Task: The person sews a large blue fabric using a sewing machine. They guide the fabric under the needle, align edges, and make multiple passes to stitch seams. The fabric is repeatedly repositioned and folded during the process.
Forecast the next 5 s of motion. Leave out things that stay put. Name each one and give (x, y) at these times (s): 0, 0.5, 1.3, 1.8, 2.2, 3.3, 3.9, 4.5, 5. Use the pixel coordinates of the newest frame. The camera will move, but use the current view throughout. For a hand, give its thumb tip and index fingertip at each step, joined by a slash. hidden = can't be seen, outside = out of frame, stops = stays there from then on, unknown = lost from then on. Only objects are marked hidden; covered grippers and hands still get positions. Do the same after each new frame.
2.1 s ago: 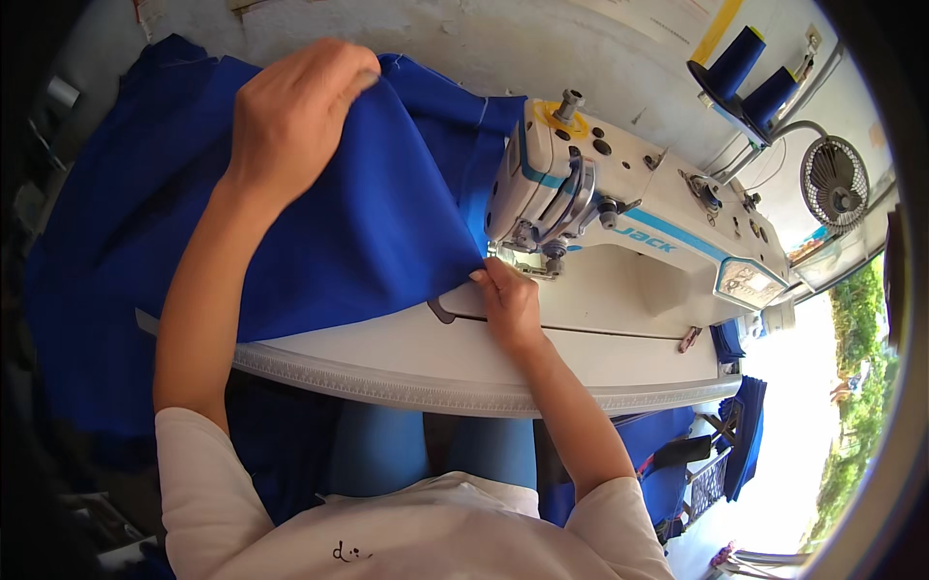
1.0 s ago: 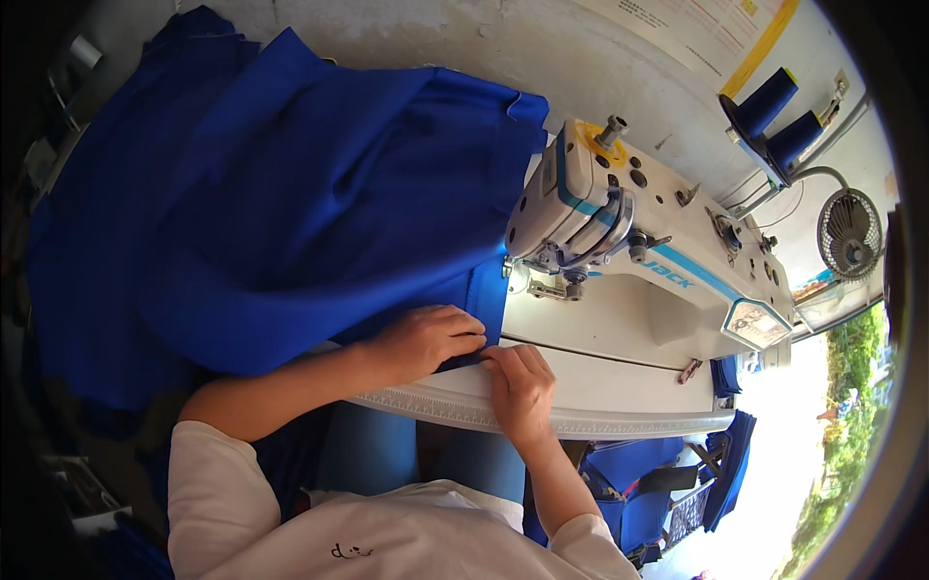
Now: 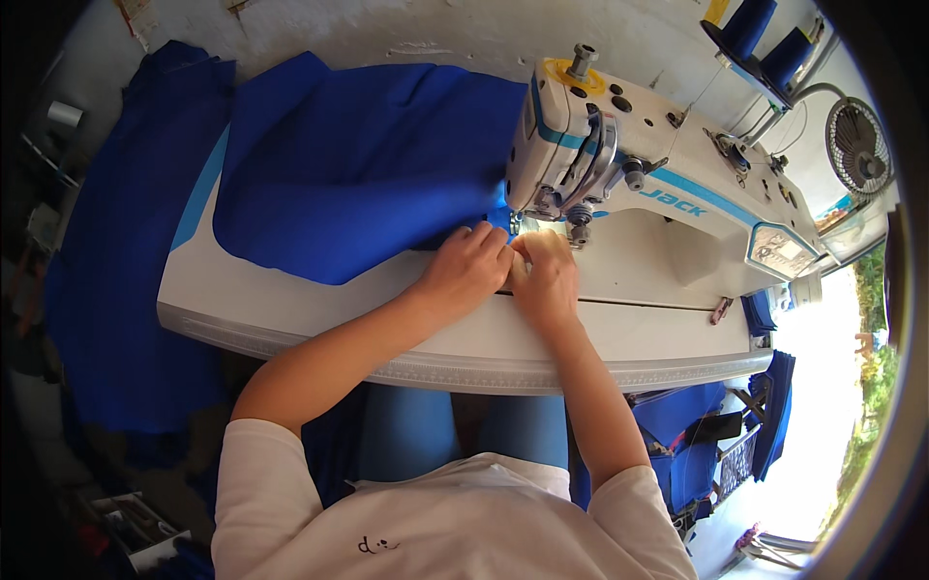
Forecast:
large blue fabric panel: (363, 171) (363, 167) (360, 164) (360, 163) (359, 173) (359, 185) (382, 187) (409, 295) (324, 297)
left hand: (491, 260)/(493, 257) (493, 243)/(492, 240) (481, 234)/(504, 232) (491, 240)/(501, 235) (499, 242)/(500, 235) (503, 250)/(504, 244) (403, 269)/(392, 242) (441, 346)/(456, 302) (261, 247)/(237, 223)
right hand: (514, 252)/(516, 249) (517, 240)/(521, 243) (548, 278)/(545, 265) (607, 297)/(605, 285) (604, 300)/(603, 287) (600, 302)/(599, 292) (366, 272)/(377, 230) (287, 433)/(291, 427) (483, 467)/(470, 444)

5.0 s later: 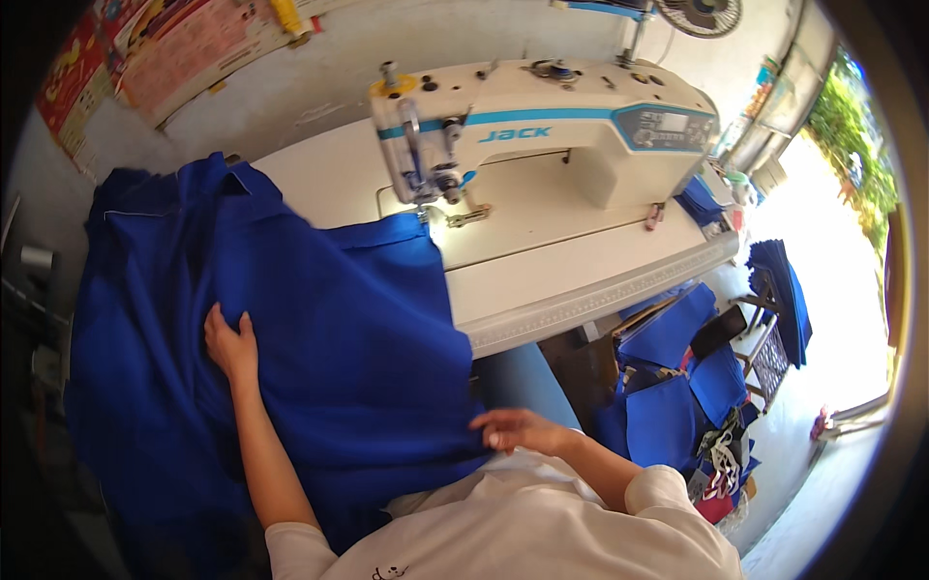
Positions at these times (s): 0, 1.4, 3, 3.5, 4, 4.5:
large blue fabric panel: (305, 341) (312, 342) (309, 345) (313, 340) (307, 334) (308, 361)
left hand: (240, 313)/(216, 300) (407, 288)/(406, 271) (429, 251)/(441, 236) (451, 256)/(454, 247) (453, 299)/(454, 295) (487, 447)/(481, 428)
right hand: (488, 441)/(473, 428) (433, 232)/(435, 232) (449, 277)/(462, 287) (474, 265)/(482, 277) (445, 233)/(464, 222) (468, 334)/(463, 315)

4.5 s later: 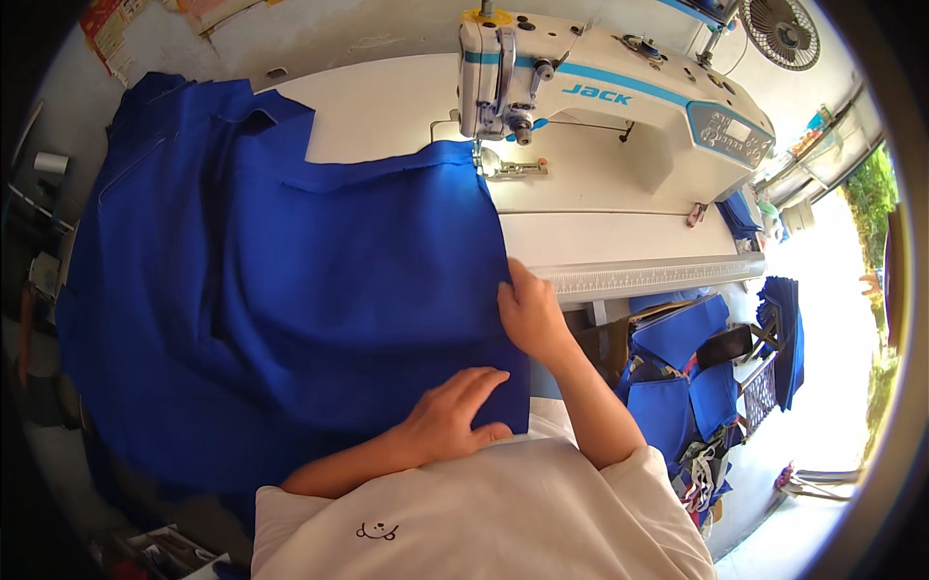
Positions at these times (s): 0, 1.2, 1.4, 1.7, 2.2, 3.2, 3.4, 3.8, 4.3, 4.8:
large blue fabric panel: (327, 283) (315, 259) (316, 245) (318, 235) (315, 222) (309, 260) (310, 253) (303, 238) (299, 229) (300, 227)
left hand: (496, 407)/(495, 386) (485, 416)/(482, 399) (429, 343)/(417, 305) (417, 281)/(400, 231) (411, 176)/(403, 157) (434, 284)/(424, 244) (427, 254)/(415, 215) (426, 228)/(419, 199) (403, 189)/(399, 169) (380, 266)/(361, 222)
right hand: (500, 286)/(498, 266) (519, 250)/(492, 222) (526, 251)/(496, 223) (522, 240)/(492, 219) (518, 232)/(496, 198) (525, 262)/(502, 235) (520, 255)/(497, 229) (522, 252)/(496, 224) (527, 281)/(500, 245) (523, 274)/(497, 241)

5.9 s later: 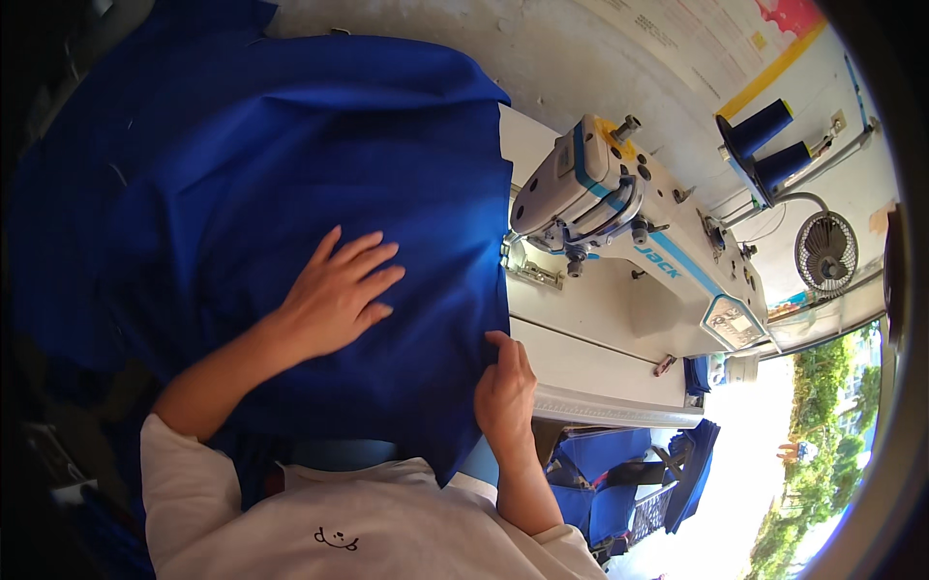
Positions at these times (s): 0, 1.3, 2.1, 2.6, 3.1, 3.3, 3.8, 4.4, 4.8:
large blue fabric panel: (312, 217) (332, 183) (327, 175) (347, 160) (356, 156) (352, 154) (340, 152) stops
metal swing-away seam guide: (540, 274) (540, 274) (595, 316) (603, 293) stops
left hand: (381, 303)/(394, 267) (364, 155)/(370, 133) (475, 320)/(502, 288) (497, 264)/(503, 270) (491, 284)/(497, 277) (473, 302)/(499, 281) (469, 278)/(492, 268) (471, 273)/(493, 267) (471, 267)/(489, 264)
right hand: (499, 364)/(492, 332) (500, 308)/(498, 285) (525, 286)/(526, 290) (508, 297)/(513, 291) (506, 290)/(511, 291) (501, 293)/(504, 295) (480, 302)/(493, 278) stops

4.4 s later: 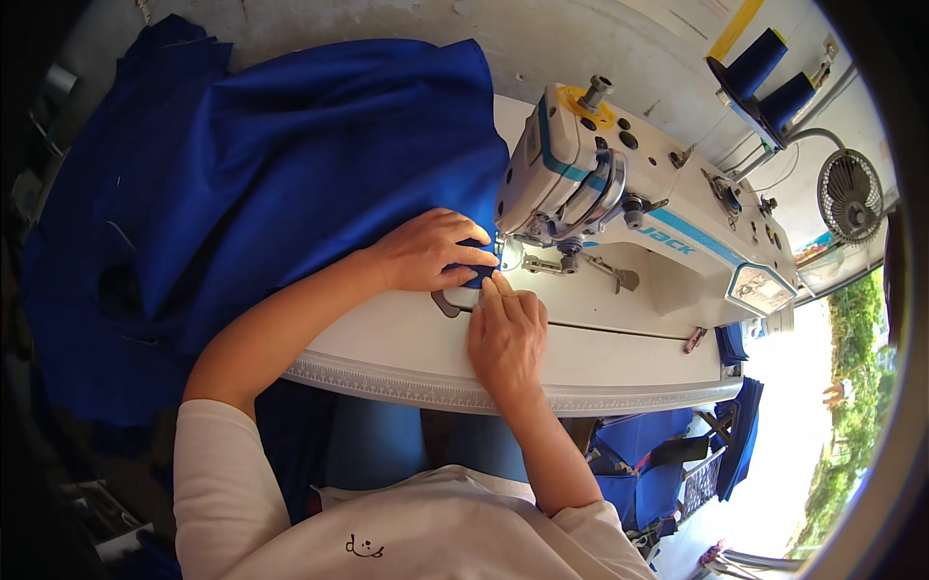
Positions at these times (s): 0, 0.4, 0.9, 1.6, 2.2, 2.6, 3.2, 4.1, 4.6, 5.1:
large blue fabric panel: (308, 177) (306, 174) (308, 172) (295, 178) (266, 228) (289, 234) outside hidden hidden hidden
large blue fabric panel: hidden hidden hidden hidden hidden hidden (70, 325) (89, 239) (147, 285) (287, 279)
left hand: (468, 276)/(490, 266) (468, 269)/(486, 263) (468, 249)/(486, 246) (461, 199)/(474, 189) (134, 204)/(116, 190) (130, 316)/(125, 313) unknown

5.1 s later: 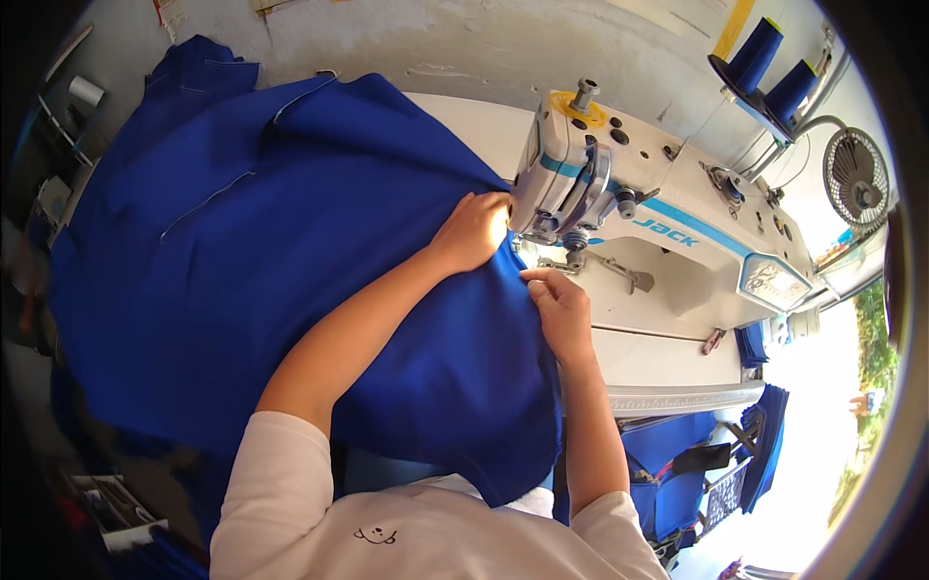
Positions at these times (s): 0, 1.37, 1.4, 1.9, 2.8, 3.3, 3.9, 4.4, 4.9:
large blue fabric panel: (319, 275) (402, 275) (401, 273) (366, 266) (366, 266) (366, 266) (374, 261) stops
small blue fabric pocket piece: hidden (597, 532) (599, 529) (574, 409) (439, 337) (438, 330) (450, 326) (453, 328) (446, 328)
left hand: (507, 222)/(516, 214) (438, 171)/(428, 139) (437, 167)/(428, 137) (470, 328)/(485, 314) (462, 253)/(464, 252) (496, 263)/(499, 251) (499, 294)/(517, 273) (504, 290)/(520, 269) (503, 286)/(514, 274)
right hand: (533, 283)/(529, 278) (612, 508)/(615, 510) (614, 509)/(615, 511) (580, 408)/(580, 404) (501, 332)/(508, 334) (500, 322)/(505, 329) (583, 248)/(587, 237) (583, 251)/(587, 235) (516, 321)/(509, 298)

